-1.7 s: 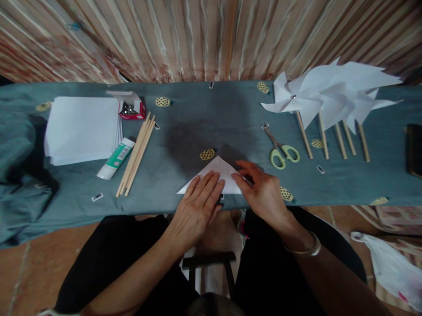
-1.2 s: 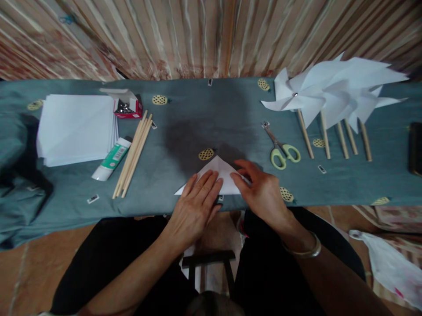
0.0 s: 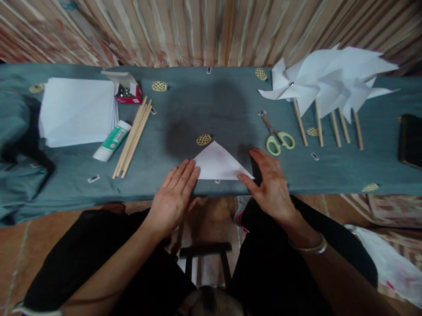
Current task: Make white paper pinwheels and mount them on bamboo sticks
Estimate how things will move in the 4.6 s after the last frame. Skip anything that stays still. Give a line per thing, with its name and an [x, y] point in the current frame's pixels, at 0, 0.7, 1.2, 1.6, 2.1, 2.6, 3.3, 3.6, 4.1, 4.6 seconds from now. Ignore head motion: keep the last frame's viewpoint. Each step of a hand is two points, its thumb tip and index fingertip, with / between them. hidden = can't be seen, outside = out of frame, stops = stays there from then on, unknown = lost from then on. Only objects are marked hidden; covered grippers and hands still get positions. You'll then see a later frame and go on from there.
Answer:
creased white paper square: [216, 164] [215, 166] [205, 164] [217, 159] [199, 121] [181, 97] [201, 102] [214, 104] [203, 93] [177, 111]
green-handled scissors: [274, 134] [274, 134] [274, 134] [274, 134] [269, 136] [249, 150] [265, 114] [275, 115] [241, 133] [219, 148]
left hand: [197, 194]/[200, 169] [170, 188]/[175, 161] [184, 166]/[177, 144] [209, 178]/[204, 180] [197, 150]/[194, 146] [170, 124]/[166, 117] [206, 131]/[202, 130] [208, 128]/[205, 129] [171, 108]/[170, 106] [161, 105]/[158, 103]
right hand: [240, 175]/[248, 152] [247, 167]/[247, 150] [236, 166]/[227, 163] [257, 155]/[250, 146] [271, 145]/[272, 139] [246, 149]/[245, 145] [235, 118]/[246, 123] [242, 124]/[253, 123] [215, 145]/[226, 145] [206, 157]/[201, 156]

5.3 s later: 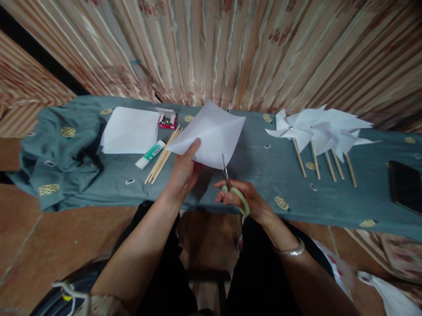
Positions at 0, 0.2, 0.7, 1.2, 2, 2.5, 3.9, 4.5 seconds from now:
creased white paper square: [210, 134] [211, 135] [213, 135] [213, 137] [215, 139] [217, 144] [220, 140] [219, 140]
left hand: [202, 138]/[197, 133] [202, 140]/[200, 135] [203, 141]/[201, 134] [201, 140]/[200, 134] [206, 142]/[203, 136] [209, 145]/[205, 139] stops

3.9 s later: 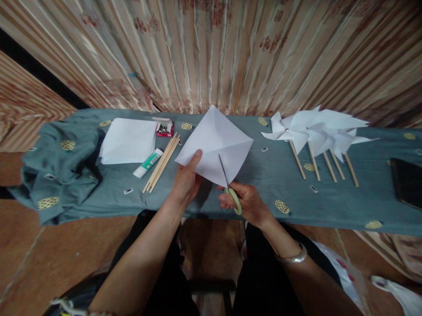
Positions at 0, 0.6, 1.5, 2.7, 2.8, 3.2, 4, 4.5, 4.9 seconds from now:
creased white paper square: [215, 147] [215, 147] [215, 147] [204, 151] [217, 166] [226, 178] [218, 156] [196, 138] [201, 143]
green-handled scissors: [228, 185] [227, 185] [228, 185] [269, 178] [277, 169] [260, 174] [248, 174] [232, 197] [232, 194]
left hand: [203, 149]/[201, 145] [203, 150]/[201, 146] [204, 150]/[202, 147] [193, 152]/[190, 144] [206, 161]/[204, 157] [215, 163]/[216, 165] [211, 158]/[208, 153] [187, 147]/[184, 137] [194, 150]/[191, 140]
right hand: [216, 198]/[215, 192] [216, 197]/[216, 193] [215, 196]/[215, 193] [259, 185]/[252, 181] [255, 179]/[257, 167] [242, 180]/[247, 174] [233, 179]/[236, 180] [221, 208]/[226, 211] [223, 205]/[225, 208]

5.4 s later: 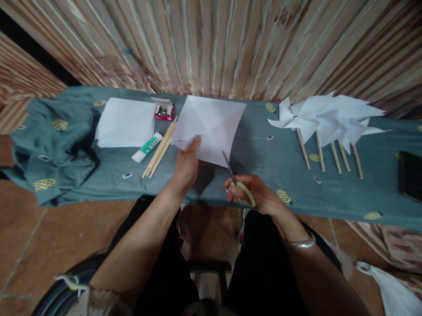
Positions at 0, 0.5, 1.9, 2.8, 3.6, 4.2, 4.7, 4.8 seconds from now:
creased white paper square: [209, 129] [208, 128] [215, 135] [217, 138] [220, 141] [216, 138] [219, 153] [227, 161]
green-handled scissors: [235, 180] [233, 180] [233, 180] [234, 177] [234, 178] [233, 178] [283, 151] [278, 150]
left hand: [200, 136]/[197, 128] [203, 138]/[199, 128] [218, 153]/[211, 143] [221, 156]/[214, 148] [222, 160]/[215, 151] [218, 155]/[211, 146] [213, 166]/[211, 159] [218, 173]/[219, 165]
right hand: [225, 188]/[225, 193] [224, 189]/[226, 194] [221, 192]/[226, 190] [220, 190]/[225, 190] [221, 188]/[226, 189] [222, 190]/[226, 192] [270, 152]/[264, 154] [261, 154]/[260, 152]

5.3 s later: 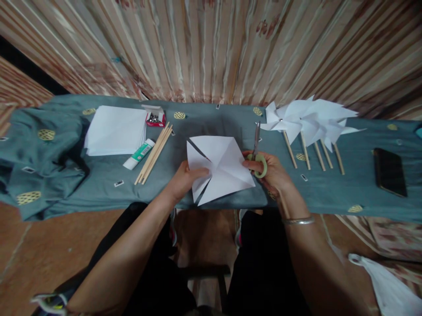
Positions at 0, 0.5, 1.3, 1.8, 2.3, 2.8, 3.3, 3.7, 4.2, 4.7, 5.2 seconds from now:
creased white paper square: [218, 168] [209, 144] [197, 133] [198, 134] [196, 133] [196, 134] [202, 139] [206, 141] stops
green-handled scissors: [255, 155] [250, 152] [224, 182] stops
left hand: [210, 169]/[208, 166] [209, 148]/[207, 146] [191, 139]/[192, 139] [189, 143]/[192, 140] [187, 142]/[190, 138] [189, 141]/[190, 137] [194, 144]/[194, 138] [199, 146]/[199, 143] [197, 146]/[198, 142] [200, 147]/[199, 145] [197, 148]/[198, 146]
right hand: [241, 163]/[243, 157] [233, 155]/[237, 153] [217, 191]/[217, 195] [217, 192]/[217, 195] [216, 194]/[217, 195] [215, 196]/[217, 194] [217, 193]/[219, 192] [215, 192]/[218, 191] [214, 192]/[218, 190] stops

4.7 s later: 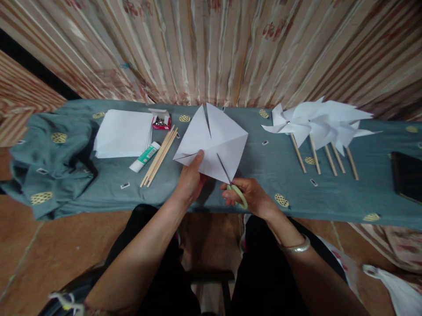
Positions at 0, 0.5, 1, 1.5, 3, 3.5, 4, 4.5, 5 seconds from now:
creased white paper square: [212, 145] [210, 145] [211, 146] [211, 146] [226, 152] [193, 138] [201, 141] stops
green-handled scissors: [230, 183] [229, 182] [229, 183] [229, 183] [261, 155] [230, 185] [226, 186] stops
left hand: [205, 150]/[204, 148] [202, 151]/[203, 149] [203, 152]/[204, 147] [204, 152]/[205, 149] [226, 162]/[226, 152] [179, 138]/[181, 127] [187, 139]/[189, 133] stops
right hand: [219, 196]/[222, 194] [217, 195]/[221, 194] [216, 195]/[220, 193] [217, 193]/[221, 195] [241, 159]/[247, 157] [222, 192]/[223, 196] [219, 195]/[218, 202] [218, 195]/[218, 201] [217, 198]/[219, 202]

